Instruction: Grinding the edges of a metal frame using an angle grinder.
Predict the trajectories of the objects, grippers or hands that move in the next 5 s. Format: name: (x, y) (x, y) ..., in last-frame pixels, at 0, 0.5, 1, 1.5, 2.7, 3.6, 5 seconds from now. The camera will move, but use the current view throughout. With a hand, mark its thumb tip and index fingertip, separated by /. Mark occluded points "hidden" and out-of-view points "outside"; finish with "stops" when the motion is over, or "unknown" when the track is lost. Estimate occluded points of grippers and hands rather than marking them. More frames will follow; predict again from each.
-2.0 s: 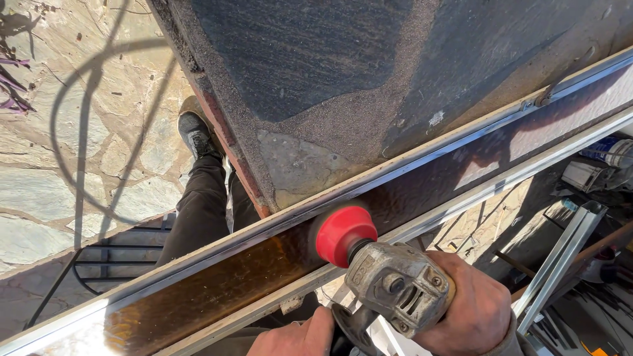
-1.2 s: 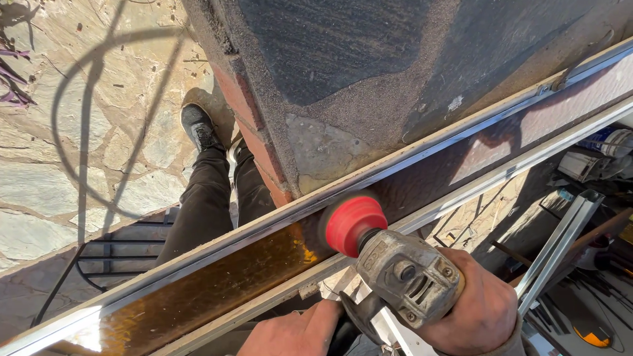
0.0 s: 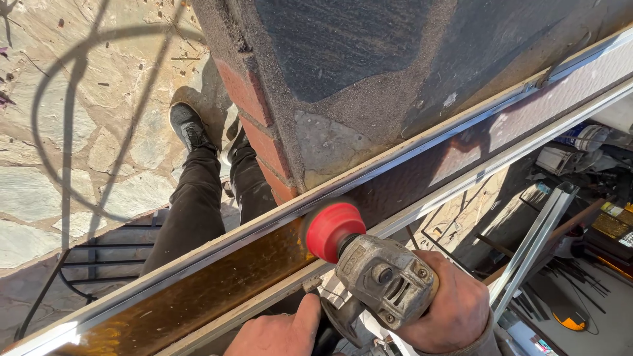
angle grinder with red wire cup brush: (384, 276) (397, 268) (403, 261) (368, 286) (360, 286) (413, 248) (442, 225)
left hand: (329, 338)/(312, 292) (349, 353)/(319, 292) (347, 354)/(318, 297) outside/(299, 299) outside/(293, 301) outside/(334, 285) (405, 303)/(364, 242)
right hand: (381, 299)/(425, 250) (387, 294)/(435, 247) (381, 290)/(428, 246) (360, 309)/(402, 257) (350, 315)/(393, 260) (391, 280)/(436, 237) (464, 243)/(502, 196)

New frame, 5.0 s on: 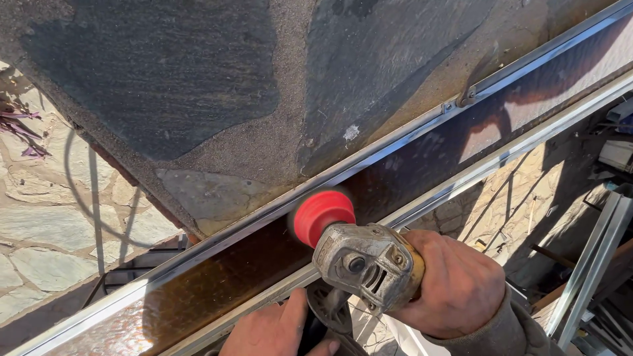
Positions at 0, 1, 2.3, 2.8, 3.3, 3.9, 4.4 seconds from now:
angle grinder with red wire cup brush: (363, 264) (443, 217) (471, 216) (467, 214) (483, 205) (484, 201) (476, 202)
left hand: (329, 348)/(298, 279) (401, 298)/(369, 245) unknown
right hand: (364, 290)/(410, 236) (440, 246)/(490, 201) (467, 225)/(506, 187) (462, 223)/(499, 183) (483, 211)/(524, 177) (483, 206)/(530, 166) (492, 206)/(538, 165)

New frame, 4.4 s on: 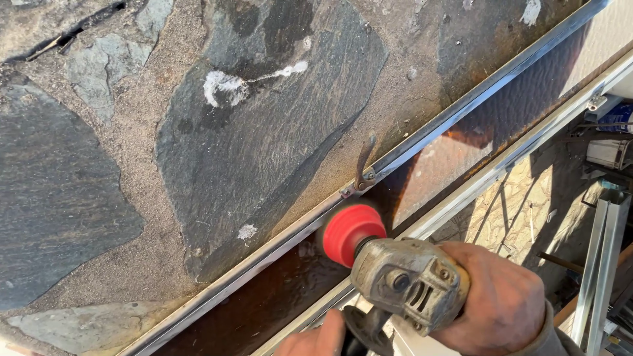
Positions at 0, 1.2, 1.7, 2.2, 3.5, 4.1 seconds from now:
angle grinder with red wire cup brush: (403, 281) (426, 285) (429, 265) (440, 256) (453, 240) (454, 237)
right hand: (413, 290)/(454, 240) (428, 290)/(462, 249) (431, 277)/(463, 233) (443, 265)/(479, 220) (441, 265)/(488, 216) (442, 266)/(490, 218)

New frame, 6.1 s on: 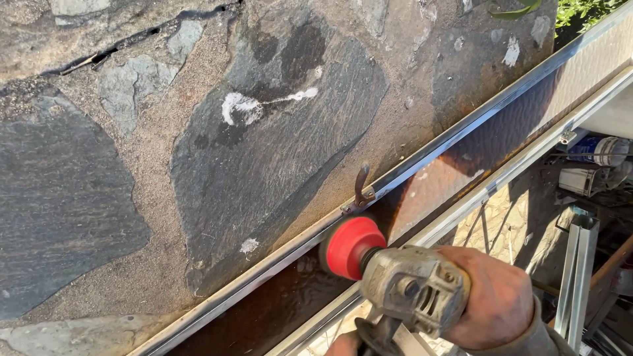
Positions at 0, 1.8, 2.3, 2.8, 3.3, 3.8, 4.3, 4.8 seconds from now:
angle grinder with red wire cup brush: (410, 287) (440, 257) (443, 252) (433, 254) (506, 231) (441, 272) (433, 254) (505, 258)
right hand: (357, 312)/(377, 285) (445, 275)/(475, 224) (446, 267)/(478, 218) (437, 266)/(466, 220) (492, 269)/(528, 223) (430, 300)/(471, 251) (421, 285)/(464, 231) (471, 283)/(534, 239)

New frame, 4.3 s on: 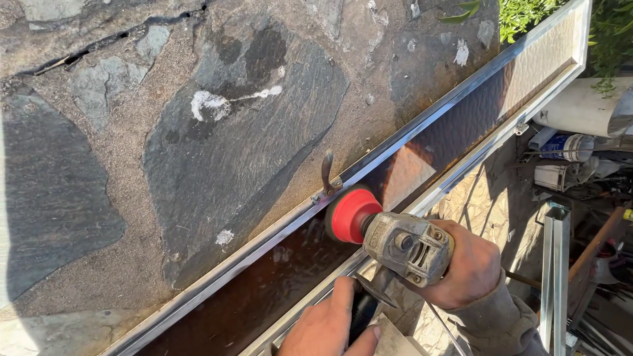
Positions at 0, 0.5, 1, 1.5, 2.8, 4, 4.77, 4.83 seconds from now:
angle grinder with red wire cup brush: (405, 245) (467, 243) (359, 303) (342, 296) (288, 334) outside outside outside
left hand: (375, 332)/(352, 286) (415, 336)/(398, 285) outside/(333, 313) outside/(292, 340) outside outside outside outside
right hand: (396, 274)/(431, 222) (441, 270)/(492, 225) (360, 329)/(385, 277) (338, 332)/(369, 267) outside/(317, 311) outside outside outside

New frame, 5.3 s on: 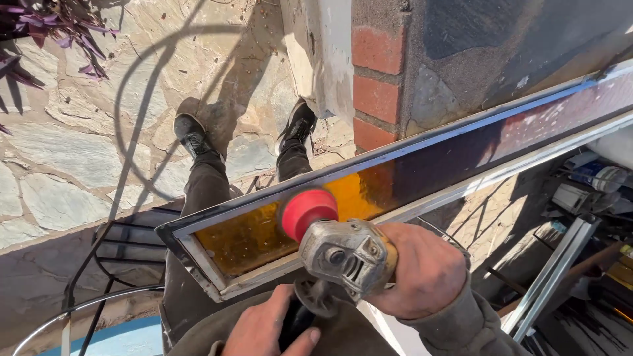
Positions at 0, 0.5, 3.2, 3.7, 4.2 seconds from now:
angle grinder with red wire cup brush: (342, 256) (177, 314) hidden (505, 181) outside
right hand: (345, 275)/(377, 227) (203, 341)/(230, 270) unknown

